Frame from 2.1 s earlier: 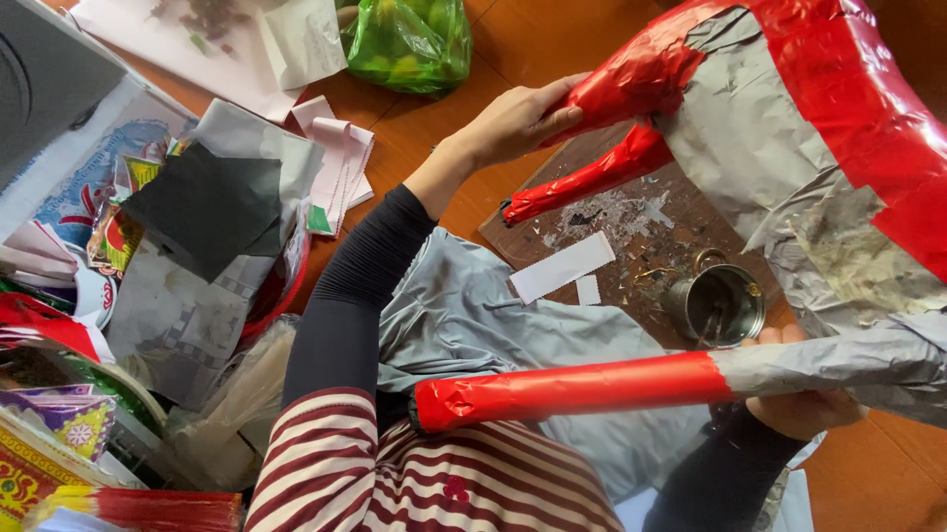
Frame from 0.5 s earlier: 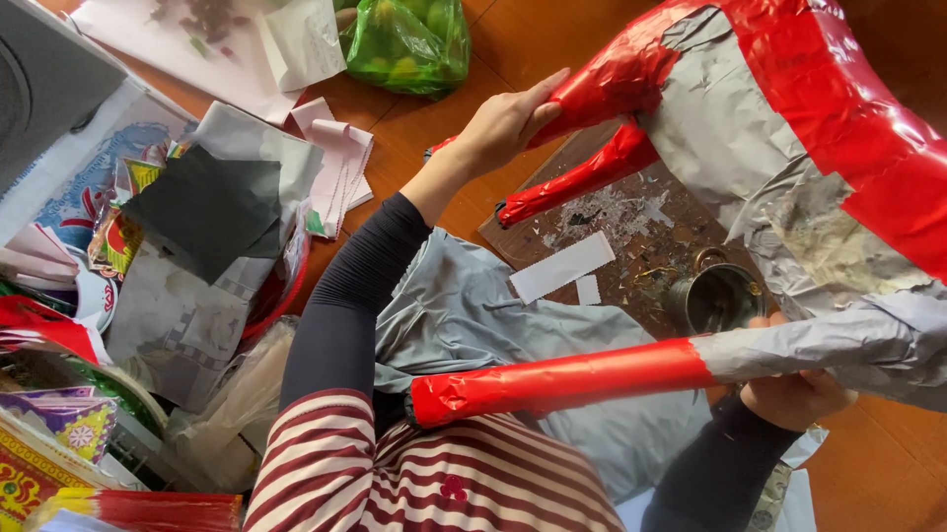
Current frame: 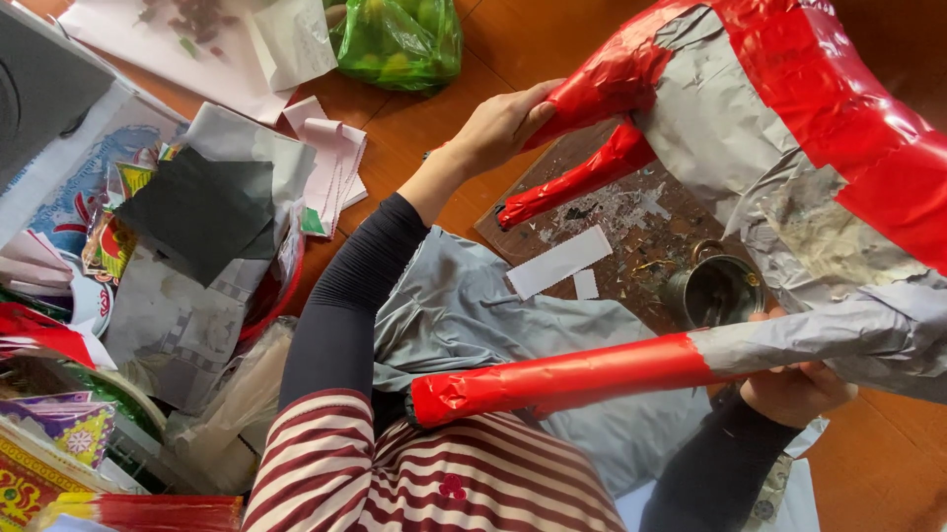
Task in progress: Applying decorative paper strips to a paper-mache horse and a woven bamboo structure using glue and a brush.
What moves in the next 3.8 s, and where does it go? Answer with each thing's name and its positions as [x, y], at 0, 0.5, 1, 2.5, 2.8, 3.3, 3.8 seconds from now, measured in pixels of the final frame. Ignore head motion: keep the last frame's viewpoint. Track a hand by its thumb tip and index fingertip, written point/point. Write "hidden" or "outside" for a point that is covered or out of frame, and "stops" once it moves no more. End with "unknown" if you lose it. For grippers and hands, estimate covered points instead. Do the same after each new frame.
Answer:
red and grey paper-mache horse with woven bamboo neck: [789, 174] [815, 151] [725, 143] [645, 136] [603, 96] outside outside
left hand: [553, 108]/[564, 81] [529, 111]/[535, 97] [589, 187]/[608, 134] [530, 146]/[541, 109] [485, 136]/[493, 100] [418, 148]/[406, 107] [417, 136]/[409, 101]
right hand: [805, 358]/[827, 318] [835, 339]/[829, 345] [695, 211]/[693, 203] [706, 195]/[678, 164] [620, 149]/[616, 120] [535, 84]/[538, 62] [535, 46]/[541, 12]

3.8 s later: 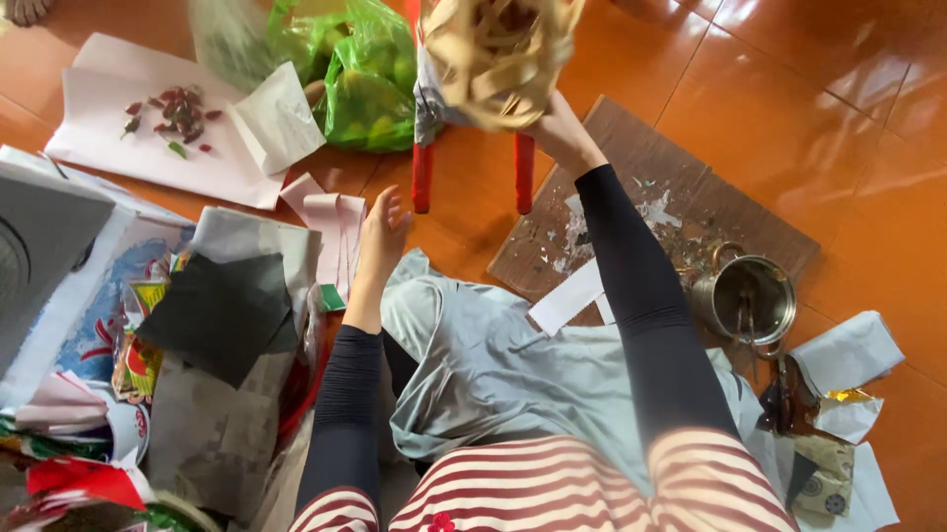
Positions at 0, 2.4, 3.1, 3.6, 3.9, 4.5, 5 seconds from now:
red and grey paper-mache horse with woven bamboo neck: [481, 62] [501, 86] [486, 155] stops
red paper strip with white back: [568, 297] [568, 297] [568, 297] [567, 328] [561, 317] [547, 303] [525, 308]
thin glue brush: [746, 325] [746, 325] [746, 325] [739, 366] [766, 375] [711, 365] [684, 227]
left hand: [411, 216]/[396, 187] [439, 128]/[430, 94] [471, 268]/[465, 256] [530, 352]/[520, 333] [520, 350]/[519, 336] [527, 328]/[536, 326] [519, 341]/[507, 317]
right hand: [504, 118]/[502, 85] [697, 56]/[687, 66] [545, 345]/[551, 356] [712, 378]/[726, 378] [757, 391]/[763, 380] [673, 362]/[653, 351] [610, 267]/[609, 251]

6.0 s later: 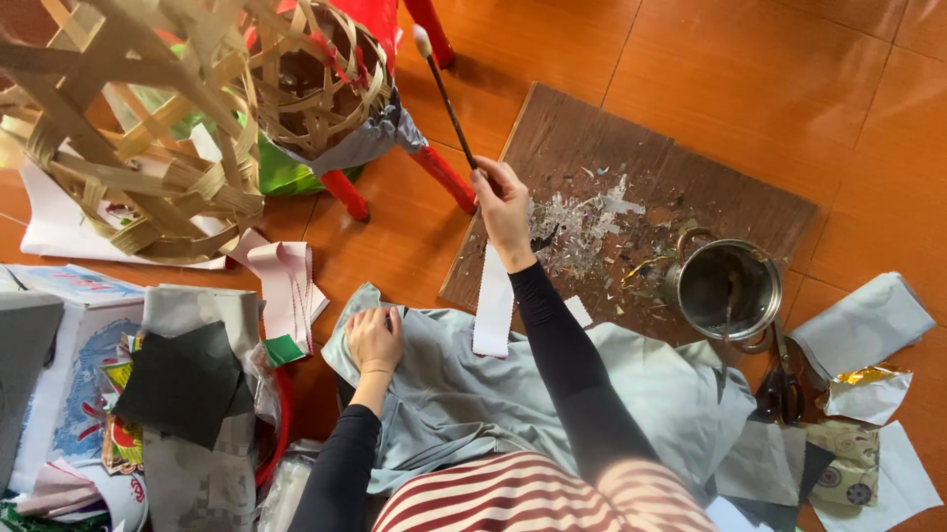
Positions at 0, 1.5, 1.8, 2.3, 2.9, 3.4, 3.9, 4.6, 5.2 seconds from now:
red paper strip with white back: [494, 300] [499, 314] [510, 310] [524, 312] [529, 345] [472, 380] [386, 241] [469, 164] [451, 165]
thin glue brush: [448, 106] [502, 350] [516, 355] [542, 447] [770, 401] [741, 429] stops
left hand: [395, 309]/[390, 315] [495, 355]/[470, 334] [510, 348]/[513, 344] [518, 345]/[531, 343] [514, 357]/[535, 352] [462, 375]/[451, 351] [286, 279]/[276, 265] [247, 200]/[263, 193] [273, 158]/[285, 132]
right hand: [473, 173]/[469, 160] [535, 366]/[529, 341] [538, 376]/[535, 348] [575, 496]/[565, 463] [760, 430]/[771, 410] [490, 413]/[482, 409] [477, 259]/[470, 244] [463, 205]/[445, 207] [452, 180]/[434, 191]

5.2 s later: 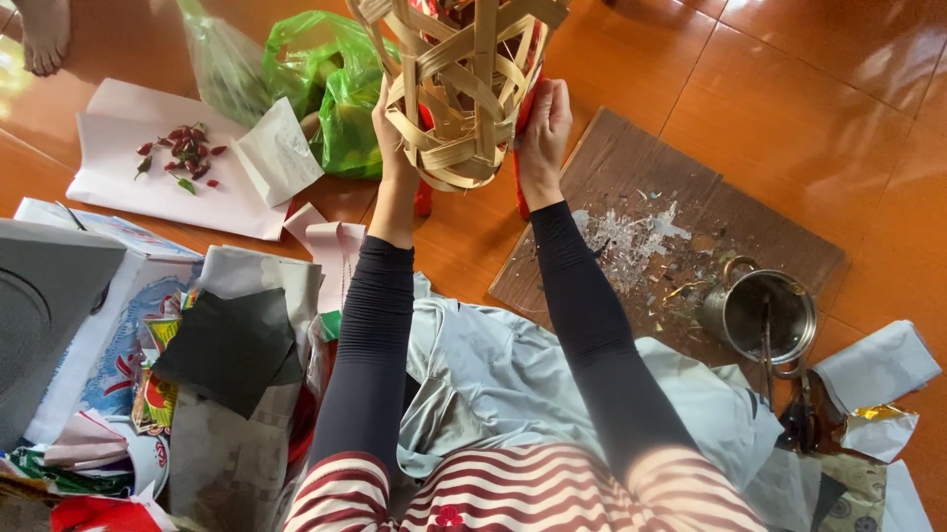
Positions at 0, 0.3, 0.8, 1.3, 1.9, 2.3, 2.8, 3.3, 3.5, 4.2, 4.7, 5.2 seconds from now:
red and grey paper-mache horse with woven bamboo neck: [471, 81] [471, 81] [471, 81] [471, 81] [460, 71] [459, 81] [454, 89] [381, 198] stops
red paper strip with white back: [528, 106] [514, 107] [503, 107] [492, 94] [472, 76] [460, 88] [455, 105] [464, 137] stops
left hand: [391, 83]/[403, 65] [389, 76]/[403, 64] [380, 60]/[391, 56] [391, 64]/[386, 56] [416, 53]/[426, 55] [444, 124]/[434, 85] [435, 134]/[434, 104] [455, 224]/[426, 193] [479, 264]/[467, 239] [572, 415]/[572, 424] [436, 304]/[427, 291] [355, 298]/[357, 295]
right hand: [551, 81]/[530, 99] [540, 68]/[520, 92] [519, 69]/[526, 45] [527, 95]/[530, 55] [545, 65]/[527, 44] [525, 111]/[522, 95] [526, 123]/[521, 115] [577, 301]/[581, 290] [584, 325]/[587, 314] [780, 407]/[783, 397] [572, 388]/[569, 371] [548, 396]/[544, 383]

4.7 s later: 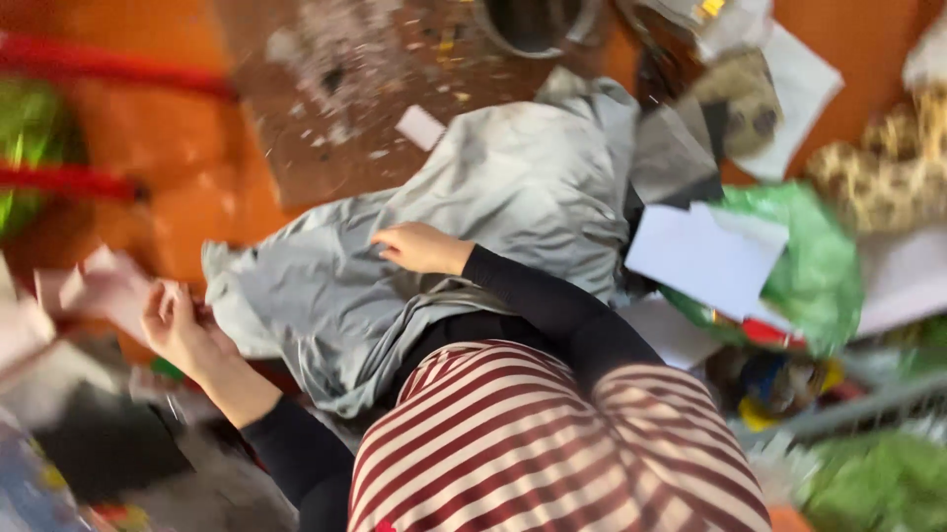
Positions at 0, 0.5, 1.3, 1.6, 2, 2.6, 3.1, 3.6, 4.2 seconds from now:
red paper strip with pale pink back and zigzag edge: [115, 291] [115, 291] [115, 291] [115, 291] [95, 315] [114, 348] [67, 361] [120, 321] [254, 281]
left hand: [184, 293]/[162, 290] [105, 353]/[108, 346] [55, 299]/[30, 300] [64, 291]/[63, 286] [61, 299]/[64, 300] [32, 339]/[35, 336] [11, 370]/[8, 370] [58, 359]/[21, 359] [205, 267]/[218, 249]
right hand: [382, 257]/[369, 243] [368, 280]/[361, 270] [403, 259]/[394, 253] [402, 250]/[393, 243] [393, 257]/[383, 249] [345, 275]/[337, 271] [171, 284]/[153, 284] [83, 340]/[42, 331] [226, 259]/[201, 244]

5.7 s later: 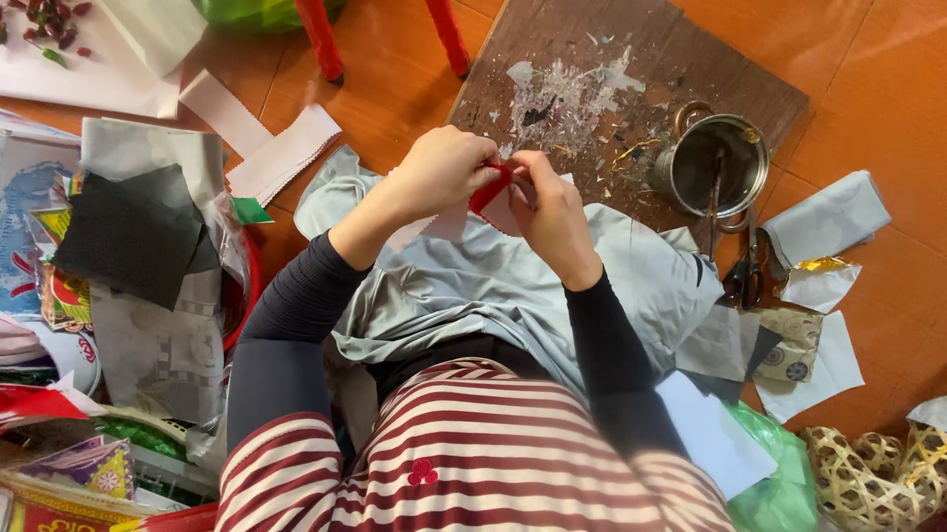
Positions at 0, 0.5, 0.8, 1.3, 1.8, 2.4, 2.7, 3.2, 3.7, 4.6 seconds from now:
red paper strip with pale pink back and zigzag edge: [481, 195] [503, 196] [504, 195] [541, 160] [516, 192] [517, 169] [505, 182] [517, 151] [475, 169] [430, 155]
left hand: [497, 173]/[485, 170] [501, 178]/[495, 165] [499, 172]/[495, 164] [553, 205]/[553, 126] [506, 155]/[515, 141] [496, 146]/[499, 144] [487, 139]/[491, 140] [498, 138]/[492, 130] [441, 119]/[488, 106] [388, 79]/[397, 53]
right hand: [514, 186]/[510, 162] [514, 183]/[514, 162] [515, 182]/[514, 160] [553, 144]/[556, 144] [558, 163]/[560, 159] [548, 160]/[549, 155] [559, 158]/[545, 143] [516, 179]/[517, 157] [496, 203]/[492, 186] [511, 222]/[521, 173]

